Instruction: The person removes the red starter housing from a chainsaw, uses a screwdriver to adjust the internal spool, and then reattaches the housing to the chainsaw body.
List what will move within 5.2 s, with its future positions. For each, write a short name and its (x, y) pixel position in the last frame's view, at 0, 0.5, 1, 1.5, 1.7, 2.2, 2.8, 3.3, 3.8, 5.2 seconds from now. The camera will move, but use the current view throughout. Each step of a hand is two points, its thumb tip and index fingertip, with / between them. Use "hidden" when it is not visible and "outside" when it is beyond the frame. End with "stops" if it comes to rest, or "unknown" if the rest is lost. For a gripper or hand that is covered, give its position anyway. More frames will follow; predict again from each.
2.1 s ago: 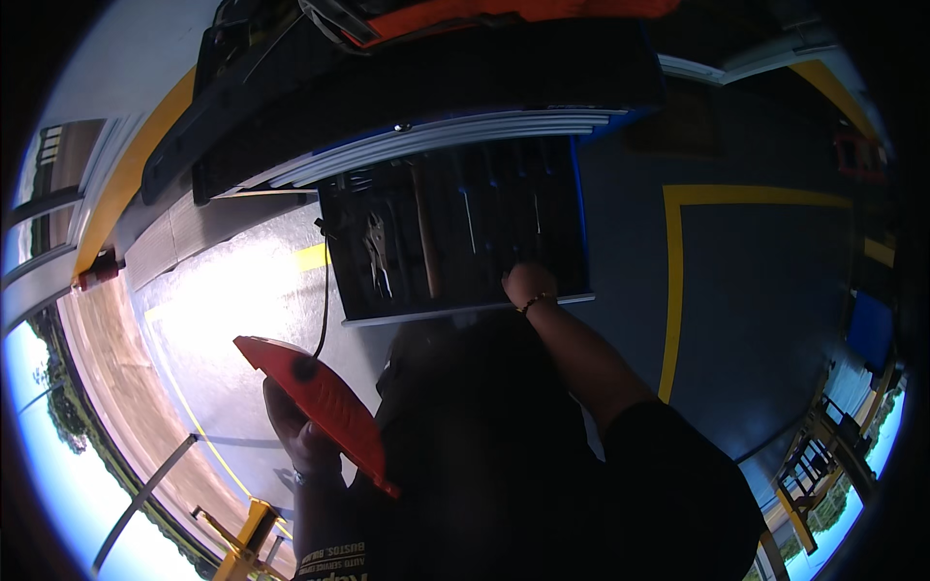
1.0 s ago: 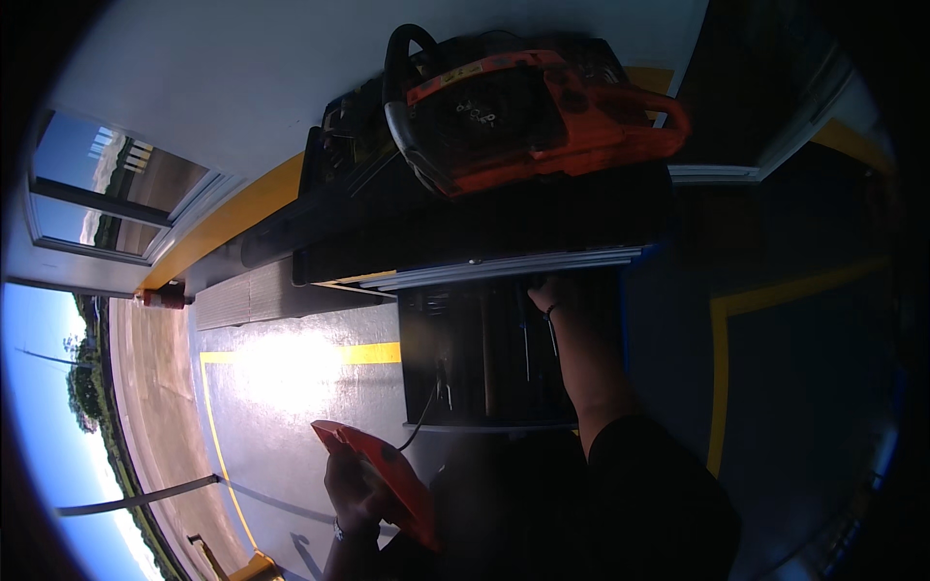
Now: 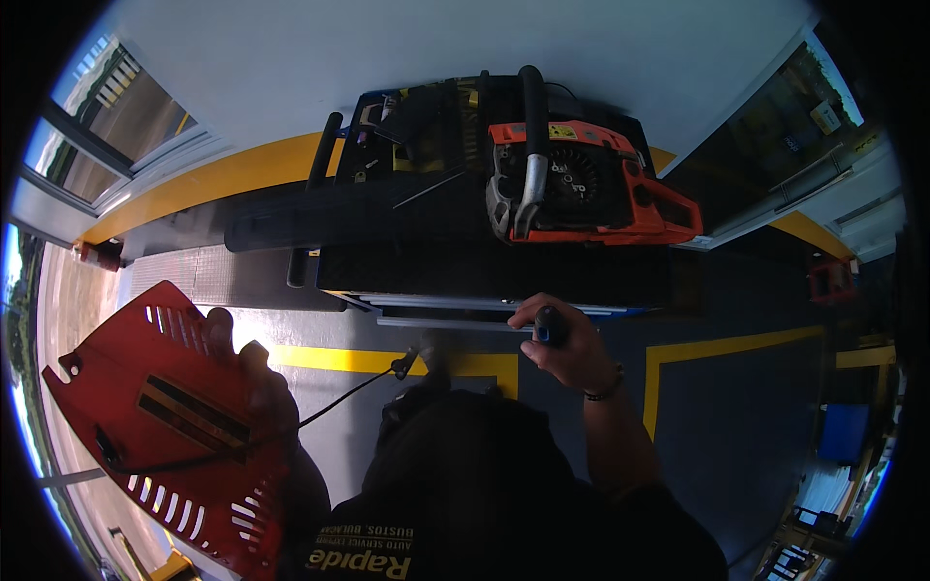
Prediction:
red starter housing: (174, 421) (120, 174) (311, 218) (403, 263) (423, 268) (425, 257) stops
black and blue screwdriver: (548, 325) (340, 276) (476, 314) (512, 309) (523, 309) (542, 325) (588, 314) (638, 279) (592, 193) (580, 115)
black starter cord handle: (405, 362) (311, 263) hidden hidden hidden hidden hidden hidden hidden hidden
left hand: (145, 428)/(169, 314) (111, 181)/(178, 73) (296, 231)/(290, 182) (390, 273)/(384, 249) (410, 271)/(417, 253) (420, 267)/(432, 231) (408, 209)/(410, 201) (405, 192)/(413, 184) (397, 178)/(398, 178) (239, 198)/(237, 215)
right hand: (526, 349)/(517, 322) (328, 320)/(316, 219) (471, 327)/(478, 294) (512, 313)/(507, 272) (521, 315)/(521, 277) (534, 327)/(537, 293) (588, 311)/(597, 294) (632, 277)/(632, 256) (612, 150)/(586, 147) (580, 57)/(569, 83)

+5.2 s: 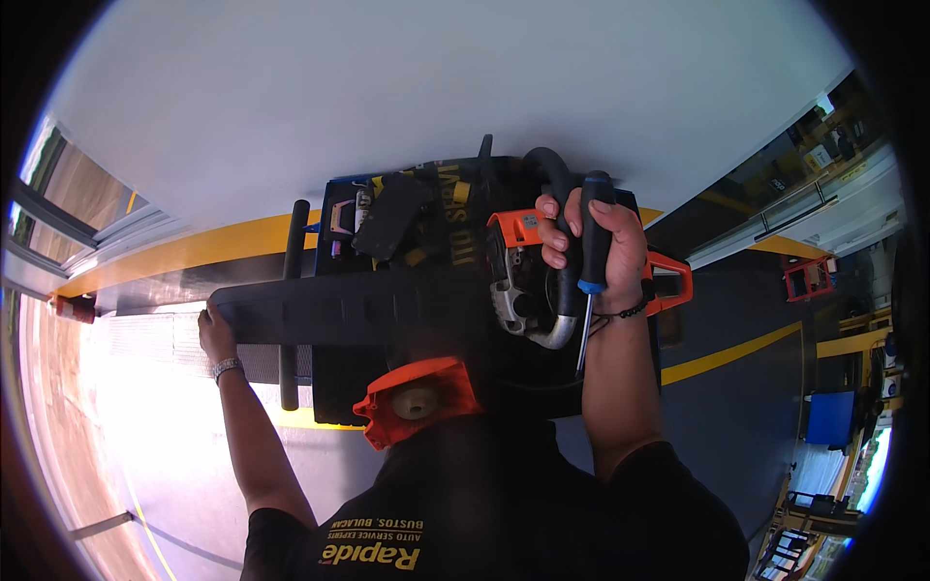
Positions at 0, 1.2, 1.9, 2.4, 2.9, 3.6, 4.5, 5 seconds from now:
red starter housing: (417, 402) (453, 395) (460, 378) (519, 380) stops
black and blue screwdriver: (593, 264) (653, 413) (625, 357) (713, 389) (599, 380) (582, 388) (568, 415) (557, 409)
orange chainsaw: (552, 273) (560, 252) stops
left hand: (208, 299)/(208, 310) (403, 346)/(424, 344) (383, 327)/(406, 320) (495, 382)/(483, 351) (517, 395)/(506, 355) (519, 390)/(509, 360) (513, 392)/(516, 355) (512, 389)/(515, 350)
right hand: (606, 202)/(586, 230) (703, 446)/(681, 380) (618, 368)/(629, 349) (760, 408)/(758, 358) (646, 382)/(590, 358) (610, 401)/(568, 370) (607, 398)/(551, 413) (607, 394)/(545, 398)

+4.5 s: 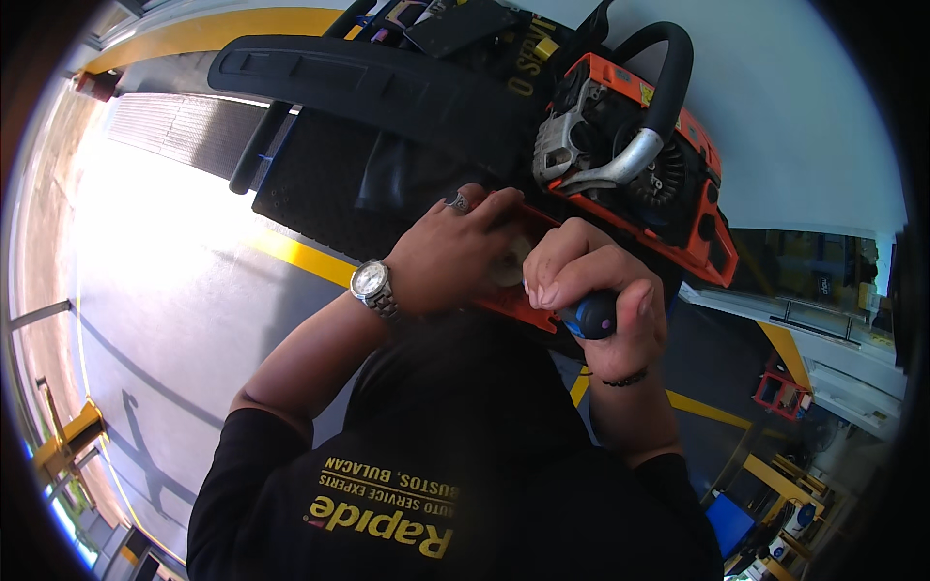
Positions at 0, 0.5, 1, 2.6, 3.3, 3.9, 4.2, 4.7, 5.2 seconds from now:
red starter housing: (510, 269) (508, 262) (503, 262) hidden (494, 206) (486, 247) (482, 256) (487, 264) (487, 262)
black and blue screwdriver: (584, 312) (574, 294) (589, 295) hidden (507, 375) (595, 386) (655, 329) (658, 324) (627, 294)
left hand: (494, 280)/(520, 239) (495, 277)/(522, 232) (499, 282)/(516, 235) (486, 269)/(505, 240) (488, 278)/(502, 252) (491, 276)/(497, 259) (464, 230)/(469, 223) (320, 172)/(318, 159) (479, 310)/(497, 275)
right hand: (658, 311)/(555, 302) (661, 304)/(562, 270) (640, 332)/(579, 258) (530, 304)/(540, 267) (523, 365)/(515, 330) (563, 411)/(578, 379) (654, 385)/(694, 331) (676, 366)/(680, 339) (597, 349)/(616, 339)

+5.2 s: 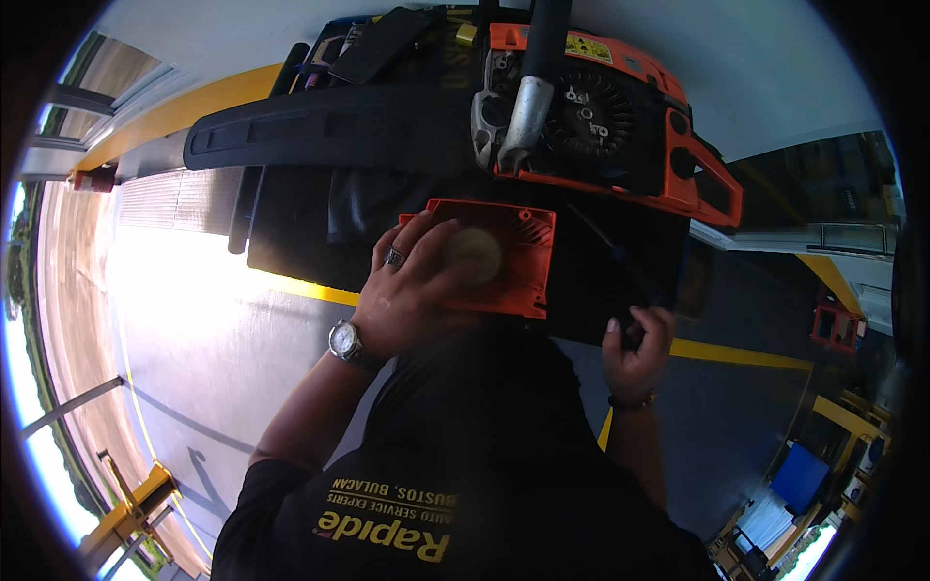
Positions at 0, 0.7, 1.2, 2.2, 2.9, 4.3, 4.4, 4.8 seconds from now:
red starter housing: (478, 259) (464, 248) (464, 243) (359, 214) (434, 227) (451, 227) (495, 255) (345, 195)
black starter cord handle: (634, 336) hidden hidden (514, 343) (556, 344) (615, 345) (631, 348) (683, 357)
left hand: (466, 309)/(471, 271) (447, 305)/(468, 244) (449, 291)/(470, 247) (386, 283)/(340, 237) (452, 304)/(408, 266) (445, 286)/(418, 242) (471, 300)/(453, 256) (381, 274)/(331, 225)
right hand: (606, 323)/(625, 308) (519, 329)/(531, 313) (511, 329)/(518, 303) (522, 417)/(515, 380) (538, 399)/(544, 378) (622, 401)/(622, 368) (596, 392)/(599, 362) (682, 389)/(676, 374)

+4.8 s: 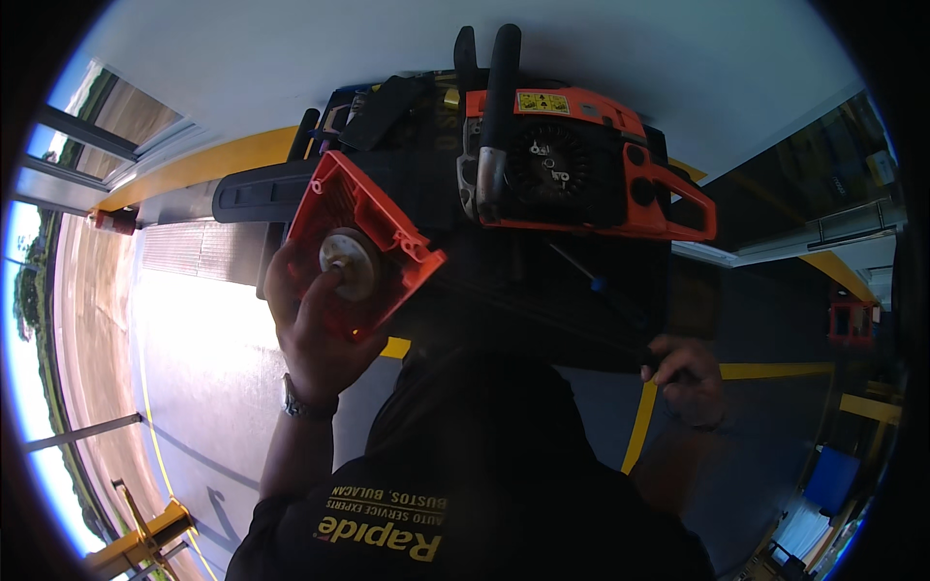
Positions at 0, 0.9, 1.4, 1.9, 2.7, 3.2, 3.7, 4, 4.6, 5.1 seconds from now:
red starter housing: (356, 250) (346, 254) (487, 292) (466, 267) (311, 252) (304, 258) (344, 271) (369, 281) (395, 285) (365, 270)
black starter cord handle: (661, 365) (705, 336) (576, 359) (619, 358) (722, 360) (697, 359) (649, 355) (622, 360) (616, 362) (668, 369)
left hand: (387, 314)/(344, 273) (374, 311)/(339, 276) (470, 351)/(470, 321) (454, 331)/(440, 289) (341, 306)/(314, 268) (339, 303)/(298, 276) (370, 313)/(330, 292) (390, 327)/(355, 307) (414, 333)/(374, 304) (395, 321)/(356, 293)
right hand: (662, 394)/(657, 382) (707, 346)/(707, 342) (579, 376)/(582, 364) (640, 383)/(644, 375) (727, 365)/(725, 367) (708, 371)/(705, 372) (669, 376)/(672, 368) (632, 380)/(637, 374) (628, 390)/(638, 379) (670, 387)/(676, 379)

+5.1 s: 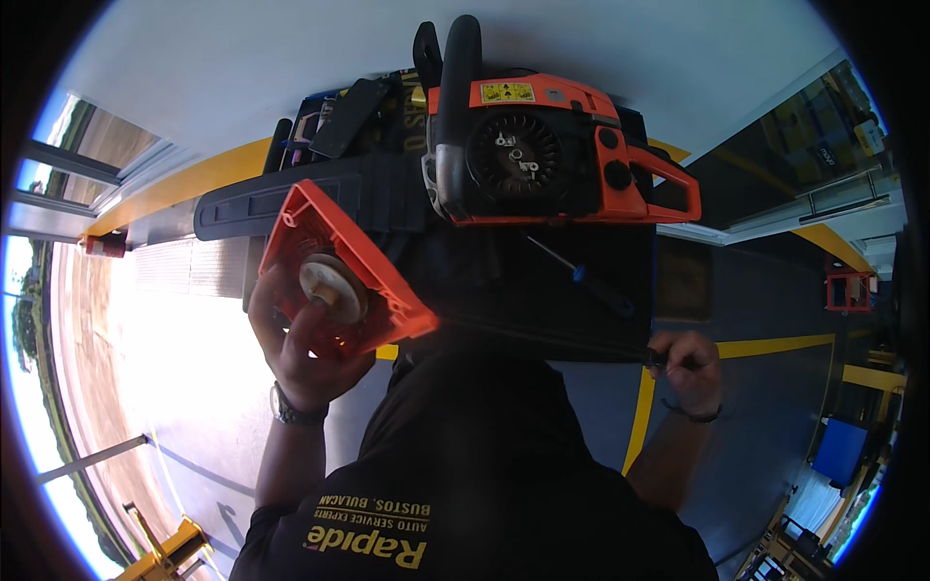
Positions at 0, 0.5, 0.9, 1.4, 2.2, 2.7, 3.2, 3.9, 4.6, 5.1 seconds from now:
red starter housing: (339, 279) (262, 270) (236, 265) (412, 270) (203, 267) (442, 279) (526, 328) (585, 343) (432, 314) (373, 292)
black starter cord handle: (658, 359) (735, 374) (768, 382) (520, 377) (754, 357) (574, 307) hidden hidden hidden hidden
left hand: (373, 327)/(329, 303) (288, 303)/(249, 283) (279, 305)/(234, 276) (435, 340)/(388, 304) (245, 293)/(201, 276) (438, 335)/(418, 307) (484, 382)/(496, 333) (536, 365)/(565, 324) (403, 339)/(415, 320) (355, 319)/(359, 295)
right hand: (662, 377)/(667, 369) (755, 370)/(750, 373) (786, 372)/(778, 373) (491, 392)/(495, 352) (767, 368)/(752, 367) (613, 354)/(597, 294) (576, 370)/(565, 293) (621, 402)/(611, 324) (468, 340)/(457, 302) (401, 322)/(402, 287)

